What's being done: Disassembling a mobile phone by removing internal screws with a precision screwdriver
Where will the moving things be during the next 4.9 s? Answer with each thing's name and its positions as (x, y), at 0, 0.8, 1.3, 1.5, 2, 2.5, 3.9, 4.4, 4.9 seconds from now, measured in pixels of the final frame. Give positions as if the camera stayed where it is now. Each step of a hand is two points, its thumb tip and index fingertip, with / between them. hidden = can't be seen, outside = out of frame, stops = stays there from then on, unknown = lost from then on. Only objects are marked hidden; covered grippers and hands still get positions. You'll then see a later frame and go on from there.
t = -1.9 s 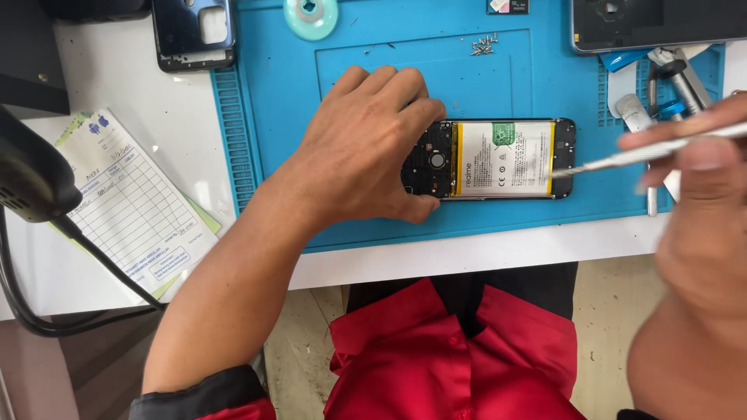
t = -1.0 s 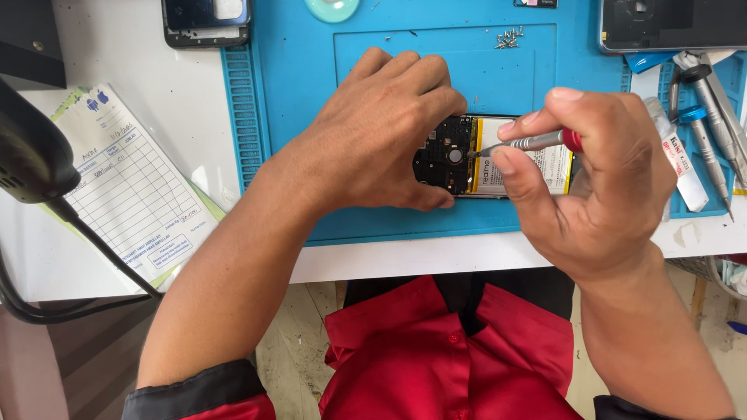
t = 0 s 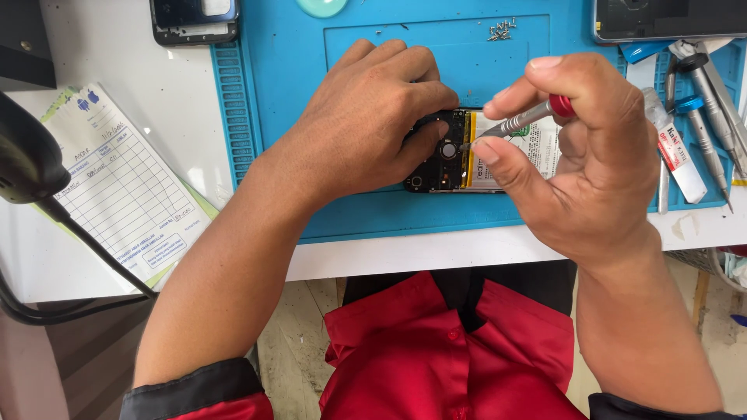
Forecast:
silver precision screwdriver with red cap: (519, 121) (533, 126) (542, 122) (544, 121) (549, 126) (547, 120) (579, 83) (561, 77) (540, 77)
left hand: (441, 129)/(451, 108) (442, 137)/(455, 106) (441, 132)/(451, 108) (440, 131)/(450, 112) (437, 103)/(434, 102) (428, 91)/(431, 93) (427, 84)/(427, 89) (373, 22)/(357, 42) (374, 35)/(378, 31)
right hand: (490, 133)/(540, 75) (514, 132)/(559, 78) (515, 135)/(578, 68) (520, 127)/(588, 71) (520, 134)/(600, 67) (511, 132)/(622, 57) (551, 97)/(698, 16) (534, 86)/(654, 1) (494, 87)/(574, 30)

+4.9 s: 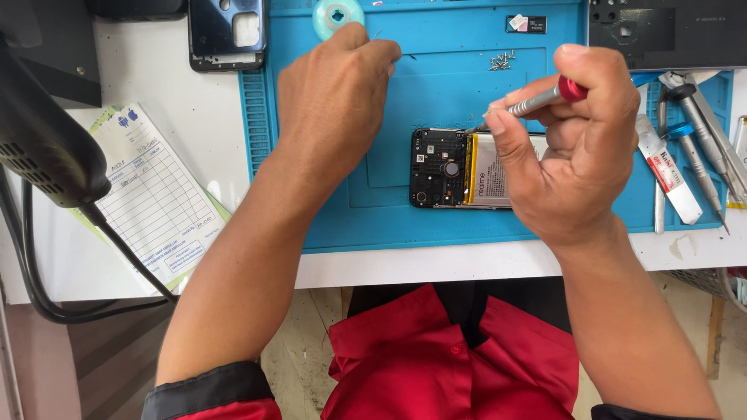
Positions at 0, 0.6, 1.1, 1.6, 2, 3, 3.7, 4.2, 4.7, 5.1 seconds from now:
silver precision screwdriver with red cap: (531, 105) (547, 110) (554, 122) (553, 120) (552, 122) (546, 112) (550, 107) (547, 108) (552, 109) (556, 111)
left hand: (384, 65)/(388, 61) (392, 59)/(381, 67) (474, 55)/(475, 64) (447, 31)/(437, 55) (369, 62)/(371, 81) (359, 73)/(370, 79) (442, 119)/(425, 123) (445, 123)/(430, 130) (453, 128)/(437, 130) (450, 126)/(437, 133)
right hand: (491, 113)/(559, 66) (518, 121)/(596, 69) (540, 130)/(615, 81) (545, 125)/(626, 75) (547, 127)/(626, 80) (522, 123)/(606, 64) (512, 120)/(617, 58) (510, 120)/(616, 56) (521, 115)/(635, 51) (527, 116)/(647, 52)

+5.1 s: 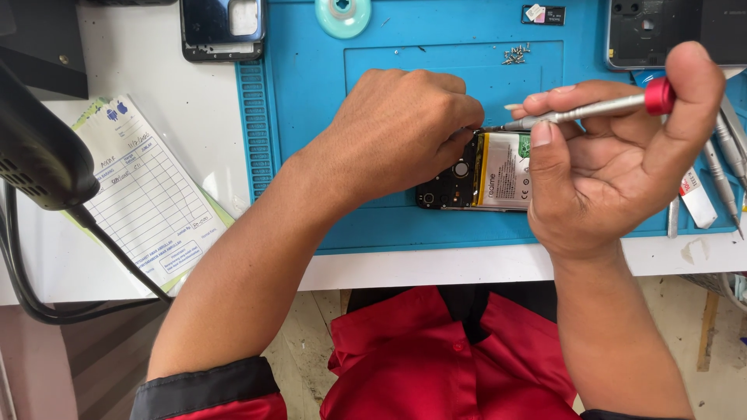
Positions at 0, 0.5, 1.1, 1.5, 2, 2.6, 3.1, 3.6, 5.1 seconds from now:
silver precision screwdriver with red cap: (579, 113) (579, 119) (557, 126) (560, 124) (567, 122) (567, 120) (569, 119) (568, 120) (577, 118)
left hand: (461, 125)/(447, 132) (414, 71)/(403, 88) (399, 46)/(383, 66) (381, 41)/(376, 58) (377, 43)/(374, 61) (387, 52)/(375, 72) (453, 145)/(473, 138) (461, 148)/(470, 140) (457, 145)/(463, 134)
right hand: (546, 118)/(686, 53) (550, 124)/(687, 59) (515, 129)/(618, 85) (520, 133)/(618, 80) (521, 131)/(630, 74) (531, 128)/(632, 69) (535, 126)/(636, 78) (526, 139)/(638, 72) (538, 132)/(642, 69)

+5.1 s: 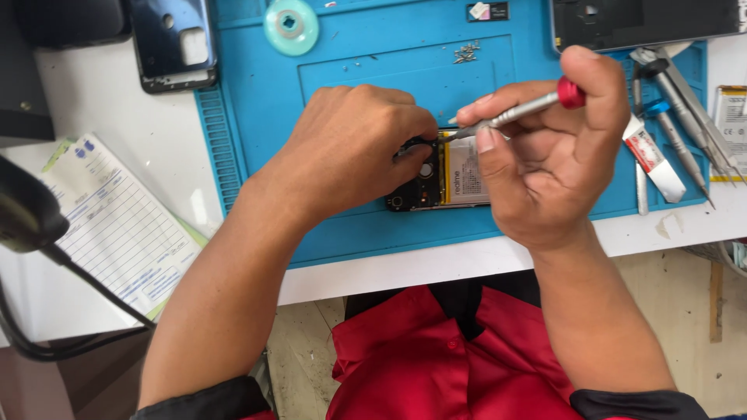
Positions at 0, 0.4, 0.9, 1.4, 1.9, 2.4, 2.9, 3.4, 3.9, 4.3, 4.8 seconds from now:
silver precision screwdriver with red cap: (516, 113) (522, 115) (512, 141) (499, 158) (484, 185) (475, 204) (477, 191) (480, 181) (490, 181) (484, 177) (488, 175)
left hand: (417, 149)/(424, 136) (423, 151)/(428, 135) (351, 88)/(356, 90) (321, 66)/(324, 63) (323, 69)/(327, 68) (330, 71)/(336, 75) (331, 66)/(335, 78) (403, 120)/(408, 121) (417, 181)/(420, 190) (422, 186)/(416, 192) (413, 196)/(413, 211)
right hand: (485, 130)/(565, 61) (496, 127)/(589, 56) (493, 149)/(573, 71) (482, 167)/(547, 90) (475, 184)/(519, 134) (461, 208)/(489, 187) (450, 212)/(493, 169) (456, 213)/(495, 164) (472, 192)/(504, 146) (463, 199)/(510, 140) (464, 186)/(513, 133)

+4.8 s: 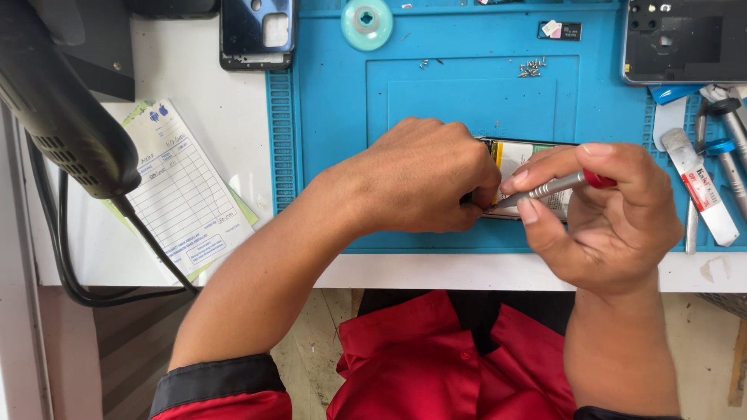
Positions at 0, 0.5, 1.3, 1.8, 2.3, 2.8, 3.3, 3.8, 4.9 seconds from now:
silver precision screwdriver with red cap: (550, 188) (549, 188) (574, 178) (536, 188) (511, 215) (511, 202) (526, 202) (519, 203) (533, 192)
left hand: (463, 200)/(460, 214) (460, 200)/(459, 213) (466, 205)/(462, 206) (409, 77)/(399, 96) unknown
right hand: (521, 196)/(587, 149) (513, 202)/(586, 150) (541, 194)/(627, 130) (514, 199)/(585, 138) (485, 223)/(542, 197) (493, 216)/(527, 191) (500, 207)/(531, 180) (495, 222)/(540, 177) (515, 205)/(583, 151)

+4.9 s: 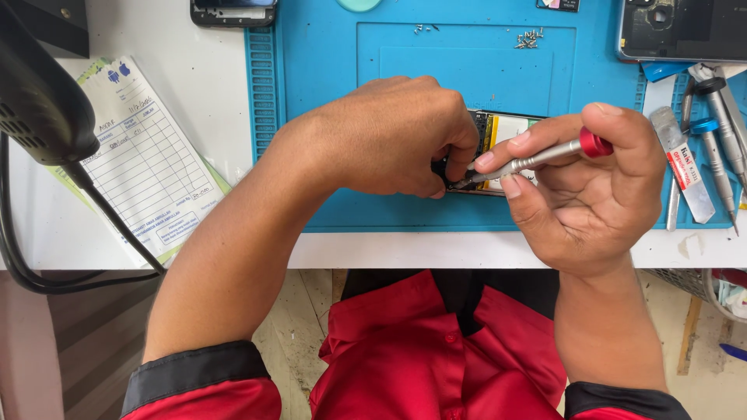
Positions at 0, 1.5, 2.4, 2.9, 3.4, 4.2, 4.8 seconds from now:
silver precision screwdriver with red cap: (533, 161) (573, 142) (515, 161) (492, 188) (496, 188) (489, 180) (523, 177)
opened phone with exposed battery: (510, 155) (518, 154) (518, 154) (518, 154) (518, 154) (528, 150) (536, 158)
left hand: (430, 187)/(447, 184) (394, 51)/(401, 49) (397, 34)/(387, 49) (402, 32)/(398, 49) (442, 75)/(454, 58) (418, 170)/(427, 103) (436, 179)/(441, 107)
right hand: (512, 176)/(592, 113) (553, 153)/(675, 81) (493, 175)/(576, 107) (462, 192)/(528, 177) (468, 189)/(525, 172) (461, 192)/(512, 170) (488, 182)/(566, 151)

